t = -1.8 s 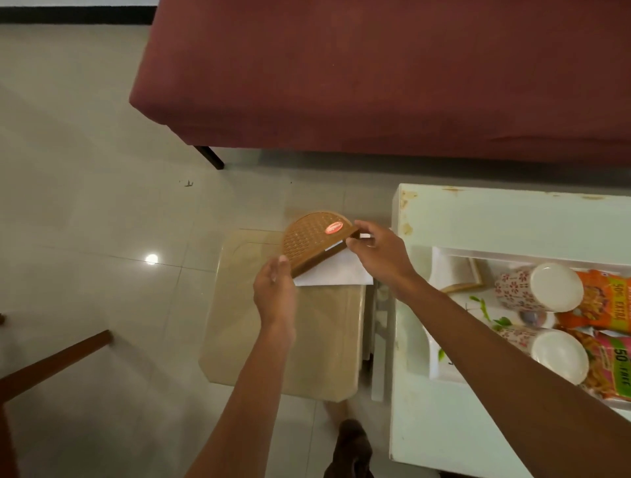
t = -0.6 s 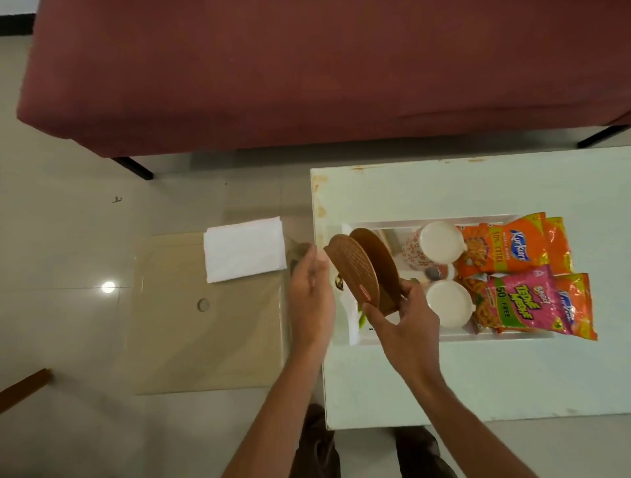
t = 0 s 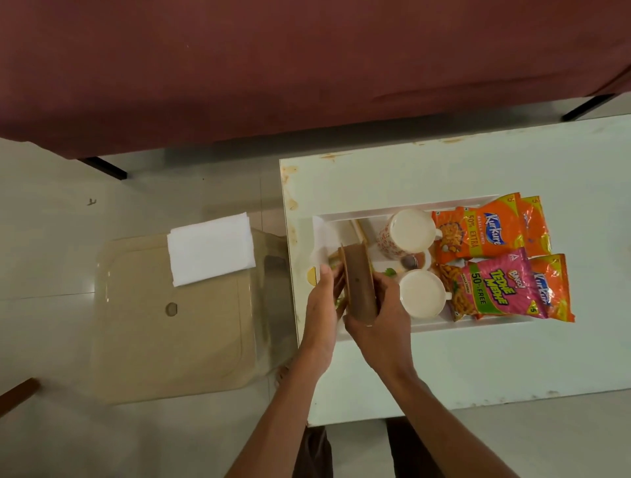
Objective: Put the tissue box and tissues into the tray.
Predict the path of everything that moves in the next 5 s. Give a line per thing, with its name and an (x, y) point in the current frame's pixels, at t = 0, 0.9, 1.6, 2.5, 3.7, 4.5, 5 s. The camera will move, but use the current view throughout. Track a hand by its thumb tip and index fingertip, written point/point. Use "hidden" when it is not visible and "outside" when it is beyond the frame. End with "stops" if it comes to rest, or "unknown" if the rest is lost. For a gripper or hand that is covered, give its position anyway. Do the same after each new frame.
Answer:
white tissues: (211, 249) (211, 249) (206, 249) (224, 242) (366, 270) (354, 271) (352, 271)
left hand: (329, 265)/(354, 260) (269, 266)/(285, 257) (164, 260)/(163, 256) (201, 257)/(202, 254) (359, 253)/(370, 240) (344, 246)/(358, 238) (323, 240)/(330, 229)
right hand: (342, 313)/(366, 271) (346, 306)/(352, 258) (230, 240)/(243, 227) (240, 240)/(251, 223) (361, 278)/(371, 254) (344, 278)/(361, 260) (410, 271)/(417, 246)

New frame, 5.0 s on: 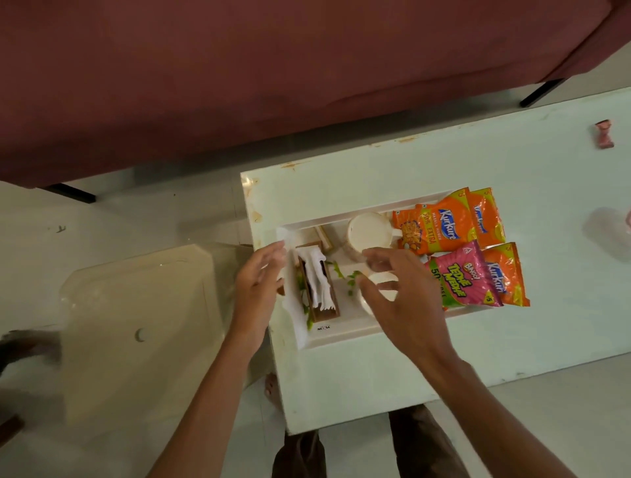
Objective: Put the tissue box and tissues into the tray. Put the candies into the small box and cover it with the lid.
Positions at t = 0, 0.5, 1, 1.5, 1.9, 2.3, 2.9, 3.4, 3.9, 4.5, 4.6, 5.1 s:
brown tissue holder: (321, 288) (321, 288) (321, 288) (321, 288) (322, 283) (364, 279) (464, 255) (454, 256) (446, 261) (458, 255) stops
white tissues: (315, 279) (315, 279) (315, 279) (315, 279) (316, 278) (359, 271) (465, 248) (451, 249) (442, 255) (456, 254) stops
white serving tray: (385, 268) (385, 268) (377, 269) (376, 268) (381, 267) (418, 265) (512, 243) (500, 243) (492, 250) stops
left hand: (278, 253)/(285, 242) (270, 297)/(268, 286) (270, 284)/(269, 276) (276, 284)/(276, 278) (282, 282)/(277, 276) (322, 274)/(316, 268) (418, 252)/(406, 248) (411, 254)/(400, 249) (401, 259)/(394, 255) (487, 203)/(476, 194) (567, 176)/(560, 168) outside
right hand: (360, 278)/(365, 253) (553, 228)/(549, 220) (500, 243)/(493, 247) (487, 242)/(472, 241) (485, 239)/(475, 241) (531, 235)/(519, 238) outside/(620, 202) (619, 206)/(611, 212) (604, 215)/(613, 225) (607, 219)/(598, 221) (616, 218)/(603, 220) outside

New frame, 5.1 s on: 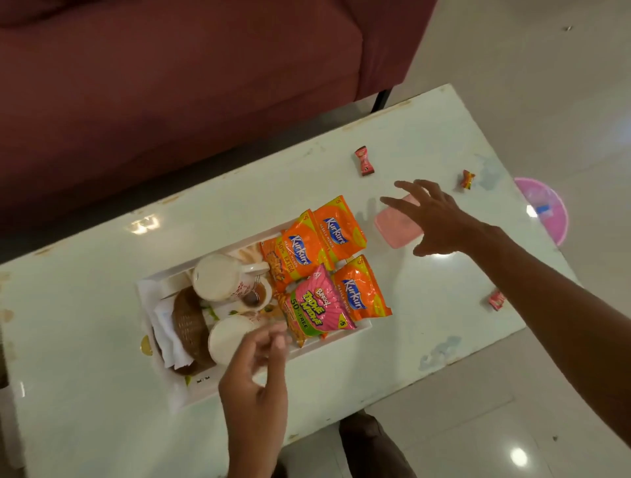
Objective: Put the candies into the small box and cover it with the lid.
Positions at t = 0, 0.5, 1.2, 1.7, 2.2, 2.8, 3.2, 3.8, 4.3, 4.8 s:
small clear plastic box: (399, 226) (403, 229) (372, 272) (437, 233) (455, 223) (427, 260) (420, 264) (425, 251) (432, 242) (412, 254)
pink lid: (399, 223) (404, 224) (388, 254) (449, 214) (464, 203) (465, 237) (446, 244) (438, 245) stops
yellow-brown wrapped candy: (467, 180) (467, 180) (467, 180) (467, 180) (467, 180) (467, 180) (467, 180) (467, 180) (465, 178) (431, 235)
left hand: (283, 332)/(287, 324) (345, 302)/(348, 286) (352, 268)/(353, 252) (439, 227)/(405, 221) (456, 217)/(422, 211) (418, 241)/(402, 234) (406, 240)/(393, 239) (406, 227)/(394, 228) (416, 222)/(401, 223) (390, 235)/(393, 235)
right hand: (417, 252)/(388, 199) (393, 257)/(404, 203) (445, 256)/(399, 252) (499, 236)/(471, 218) (516, 230)/(498, 211) (507, 242)/(483, 252) (478, 255)/(465, 257) (489, 191)/(489, 193) (463, 177)/(468, 172) (441, 239)/(428, 222)

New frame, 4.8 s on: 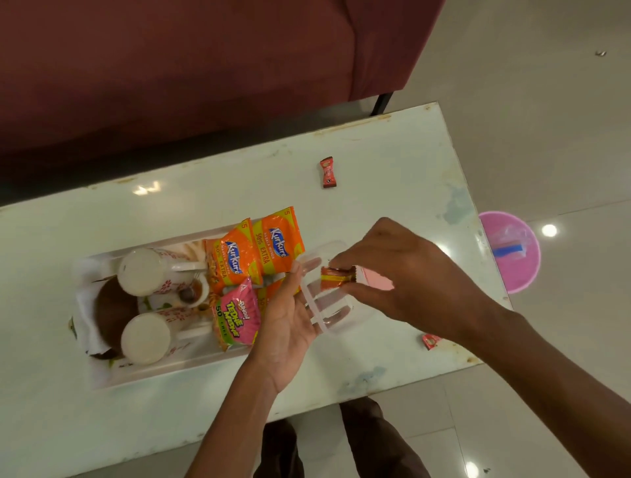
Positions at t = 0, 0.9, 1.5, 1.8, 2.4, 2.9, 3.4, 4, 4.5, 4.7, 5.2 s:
small clear plastic box: (330, 288) (330, 308) (358, 308) (345, 316) (320, 316) (291, 301) (282, 302) (275, 303) (304, 330) (319, 335) (339, 320)
pink lid: (375, 277) (375, 277) (375, 277) (375, 277) (375, 277) (375, 277) (375, 277) (375, 277) (375, 277) (375, 277) (381, 265)
yellow-brown wrapped candy: (335, 278) (322, 289) (350, 289) (339, 295) (307, 294) (277, 278) (266, 283) (268, 283) (290, 307) (303, 312) (326, 298)
red wrapped candy: (431, 340) (431, 340) (429, 311) (363, 307) (317, 322) (290, 305) (279, 306) (271, 314) (299, 333) (314, 337) (335, 322)
red wrapped candy: (327, 172) (327, 172) (327, 172) (327, 172) (327, 172) (327, 172) (317, 168) (282, 332) (307, 355) (321, 359) (343, 343)
left hand: (304, 267)/(322, 262) (296, 282)/(328, 278) (335, 283)/(354, 279) (328, 289)/(348, 285) (280, 296)/(306, 282) (243, 287)/(273, 266) (238, 288)/(267, 268) (241, 284)/(269, 265) (260, 311)/(286, 287) (279, 314)/(301, 294) (303, 304)/(319, 287)
right hand: (341, 286)/(334, 264) (445, 337)/(439, 316) (431, 320)/(435, 309) (369, 315)/(371, 294) (350, 245)/(353, 234) (325, 173)/(347, 164) (316, 169)/(323, 165) (296, 334)/(290, 325) (405, 273)/(407, 266) (384, 286)/(405, 266) (360, 262)/(390, 232)

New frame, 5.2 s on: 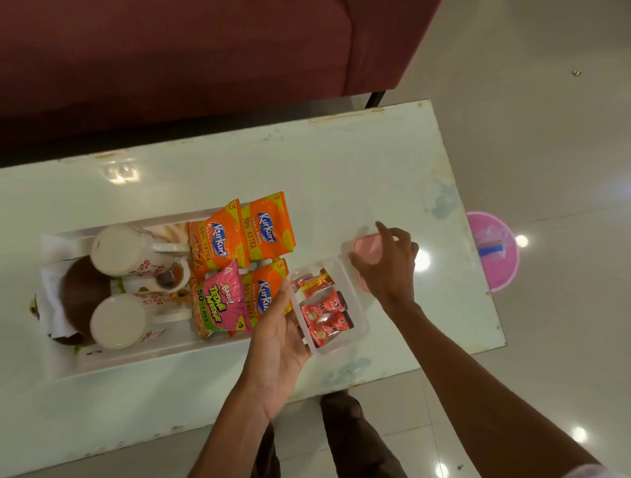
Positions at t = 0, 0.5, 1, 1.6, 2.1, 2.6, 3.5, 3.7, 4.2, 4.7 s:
small clear plastic box: (327, 306) (332, 273) (315, 270) (323, 281) (322, 296) (330, 284) (323, 292) (338, 260) (352, 253) (341, 257)
pink lid: (370, 256) (354, 222) (318, 260) (325, 277) (322, 293) (330, 280) (323, 292) (339, 255) (353, 250) (342, 254)
yellow-brown wrapped candy: (315, 283) (316, 248) hidden hidden hidden hidden hidden hidden hidden hidden
red wrapped candy: (323, 307) (328, 272) hidden hidden hidden hidden hidden hidden hidden hidden
red wrapped candy: (331, 328) (339, 290) hidden hidden hidden hidden hidden hidden hidden hidden
left hand: (292, 286)/(308, 272) (296, 254)/(306, 239) (277, 242)/(299, 236) (260, 234)/(280, 231) (302, 288)/(300, 263) (303, 278)/(303, 254) (304, 240)/(317, 243) (302, 230)/(319, 239) (336, 255)/(331, 252) (329, 264)/(324, 266)
right hand: (349, 252)/(380, 223) (357, 250)/(386, 243) (303, 301)/(349, 265) (353, 266)/(351, 251) (347, 249)/(338, 247) (330, 281)/(333, 255) (347, 279)/(347, 269) (371, 251)/(363, 240) (362, 223)/(363, 221) (348, 230)/(350, 226)

